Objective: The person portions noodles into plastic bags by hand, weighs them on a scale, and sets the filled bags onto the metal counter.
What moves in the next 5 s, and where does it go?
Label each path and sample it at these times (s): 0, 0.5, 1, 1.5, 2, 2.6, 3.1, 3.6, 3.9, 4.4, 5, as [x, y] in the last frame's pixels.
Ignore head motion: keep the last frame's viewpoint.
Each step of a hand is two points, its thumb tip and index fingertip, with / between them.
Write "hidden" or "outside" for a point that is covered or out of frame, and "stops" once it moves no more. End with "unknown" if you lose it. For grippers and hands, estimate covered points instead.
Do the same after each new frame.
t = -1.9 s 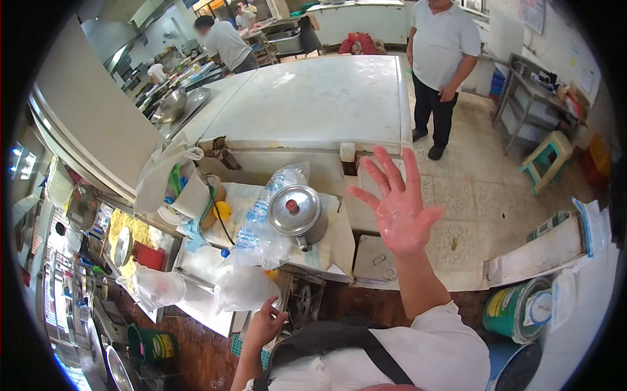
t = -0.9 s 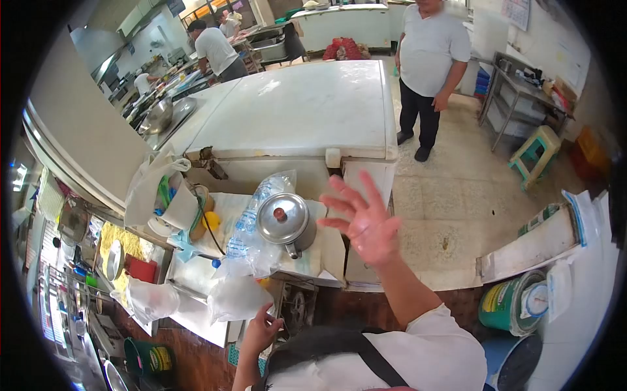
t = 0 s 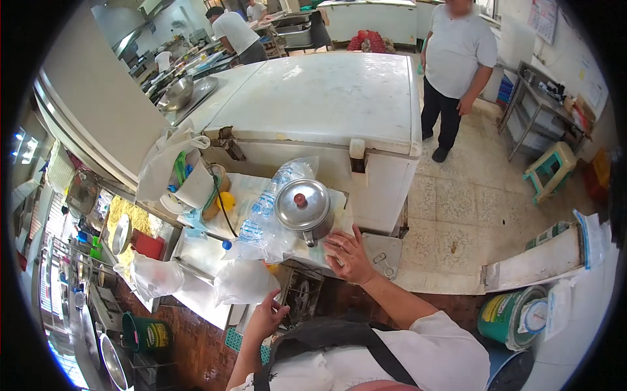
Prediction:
left hand: [288, 309]/[278, 292] [287, 314]/[278, 296] [284, 318]/[275, 300] [279, 322]/[269, 304] [269, 331]/[261, 313] [205, 363]/[200, 349] [186, 367]/[183, 353] [163, 342]/[160, 331] [160, 333]/[158, 322] [122, 316]/[124, 312] [124, 266]/[123, 265]
right hand: [330, 257]/[326, 246] [329, 256]/[326, 246] [387, 249]/[381, 185] [309, 325]/[291, 303] [292, 333]/[280, 312] [217, 370]/[214, 353] [198, 375]/[195, 359] [185, 352]/[180, 338] [177, 344]/[174, 331] [134, 327]/[135, 320] [118, 284]/[119, 281]

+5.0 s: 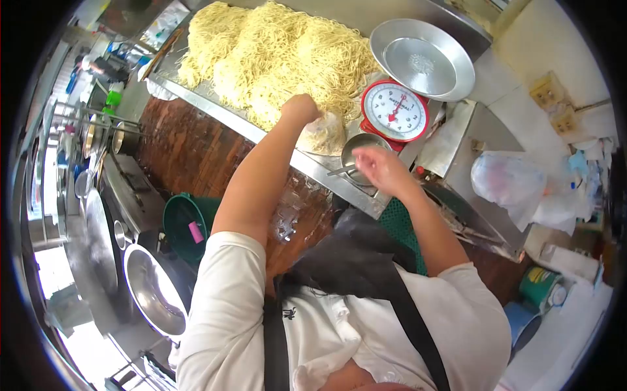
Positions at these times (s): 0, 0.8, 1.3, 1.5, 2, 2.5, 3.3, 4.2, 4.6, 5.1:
clear plastic bag of noodles: [321, 132] [304, 122] [291, 123] [300, 119] [295, 117] [288, 116] [368, 7] [409, 40] [415, 53] [414, 50]
left hand: [320, 112]/[305, 108] [287, 88]/[290, 92] [278, 102]/[279, 104] [272, 88]/[277, 91] [281, 87]/[285, 93] [277, 89]/[282, 96] outside outside [406, 5]/outside [398, 17]/[390, 9]
right hand: [359, 165]/[357, 154] [325, 124]/[327, 114] [304, 112]/[313, 96] [328, 114]/[334, 106] [316, 110]/[327, 95] [296, 89]/[305, 81] outside [450, 0]/outside [453, 34]/[507, 32] [435, 51]/[486, 57]

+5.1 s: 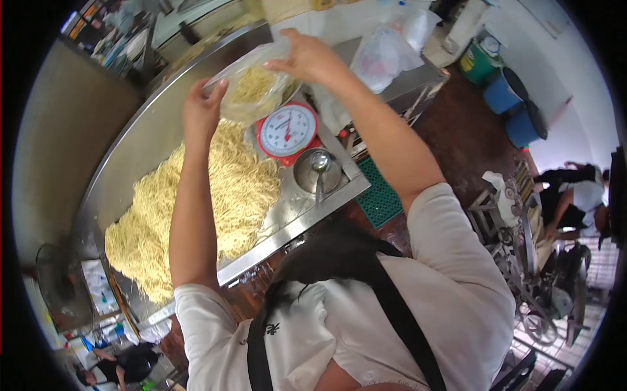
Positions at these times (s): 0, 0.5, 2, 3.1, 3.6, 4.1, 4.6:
clear plastic bag of noodles: [252, 86] [251, 92] [247, 93] [239, 98] stops
left hand: [225, 81]/[212, 84] [220, 92]/[220, 93] [220, 105]/[218, 102] [218, 103]/[197, 88] [417, 103]/[406, 85] [424, 27]/[416, 20] outside
right hand: [265, 69]/[285, 33] [310, 147]/[305, 110] [340, 186]/[333, 164] [355, 191]/[348, 167] [447, 127]/[436, 114] [459, 69]/[447, 58] [454, 32]/[445, 25]

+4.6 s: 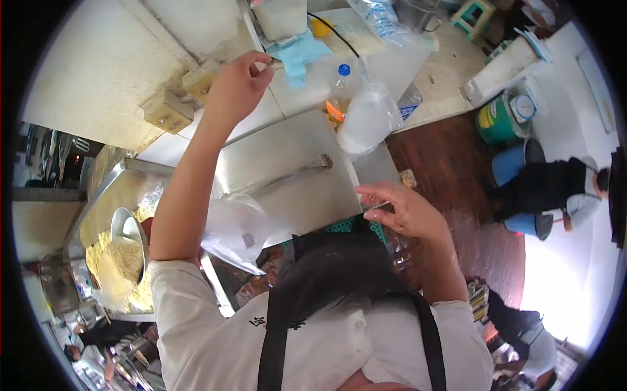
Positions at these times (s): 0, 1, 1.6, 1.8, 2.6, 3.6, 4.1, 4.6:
left hand: [270, 70]/[265, 59] [266, 7]/[256, 8] [299, 37]/[294, 36] [298, 39]/[292, 35] [298, 43]/[292, 37] [296, 42]/[290, 38] [300, 43]/[289, 38] [359, 98]/[341, 76]
right hand: [367, 217]/[359, 190] outside outside outside outside/[303, 5] [360, 51]/[355, 54] [405, 193]/[398, 186] [403, 232]/[392, 212]

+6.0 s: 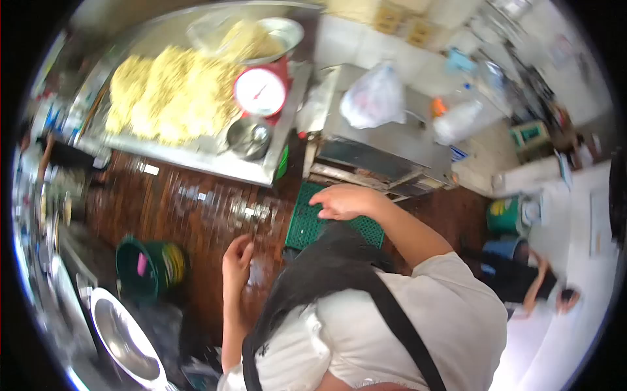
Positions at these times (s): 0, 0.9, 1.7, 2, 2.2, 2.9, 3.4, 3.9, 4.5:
clear plastic bag of noodles: [238, 39] [238, 39] [238, 39] [243, 42] [194, 32] [134, 124] [143, 133] [122, 120] [118, 119]
left hand: [251, 245]/[248, 238] [161, 171]/[163, 170] [147, 69]/[160, 53] [206, 17]/[213, 18] outside/[163, 2] [112, 103]/[114, 106] [105, 113]/[111, 108] [101, 114]/[103, 113] [99, 104]/[99, 106]
right hand: [321, 217]/[312, 204] [191, 143]/[186, 138] [157, 146]/[165, 138] [157, 135]/[164, 127] [164, 91]/[168, 79] [126, 117]/[130, 103] [125, 123]/[127, 123] [107, 105]/[109, 108] [103, 106]/[107, 109]

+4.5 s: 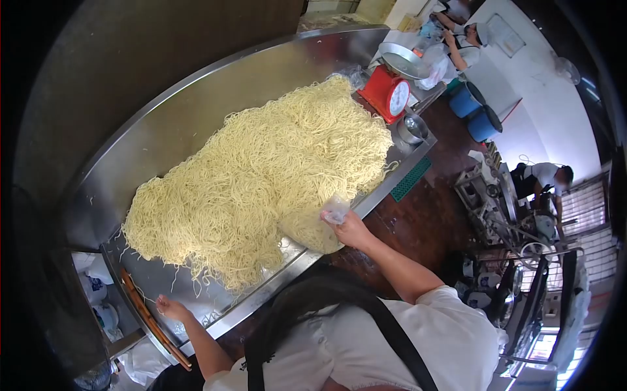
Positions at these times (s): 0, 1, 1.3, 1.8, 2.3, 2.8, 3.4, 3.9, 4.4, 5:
clear plastic bag of noodles: [313, 225] [312, 233] [320, 228] [323, 231] [320, 229] [332, 225] [339, 220] [354, 211] [353, 217] [360, 209]
left hand: [160, 295]/[157, 299] [173, 285]/[164, 286] [161, 306]/[157, 314] [132, 259]/[123, 263] [185, 191]/[196, 186] [147, 197]/[135, 207] [185, 237]/[178, 232] [156, 239]/[153, 239] [219, 201]/[221, 199] [233, 217]/[231, 219]
right hand: [321, 217]/[322, 218] [318, 230]/[315, 227] [322, 228]/[321, 227] [322, 229]/[324, 227] [325, 222]/[326, 223] [337, 214]/[338, 214] [351, 206]/[352, 209] [369, 198]/[368, 201] [365, 203]/[366, 204] [374, 194]/[373, 194]

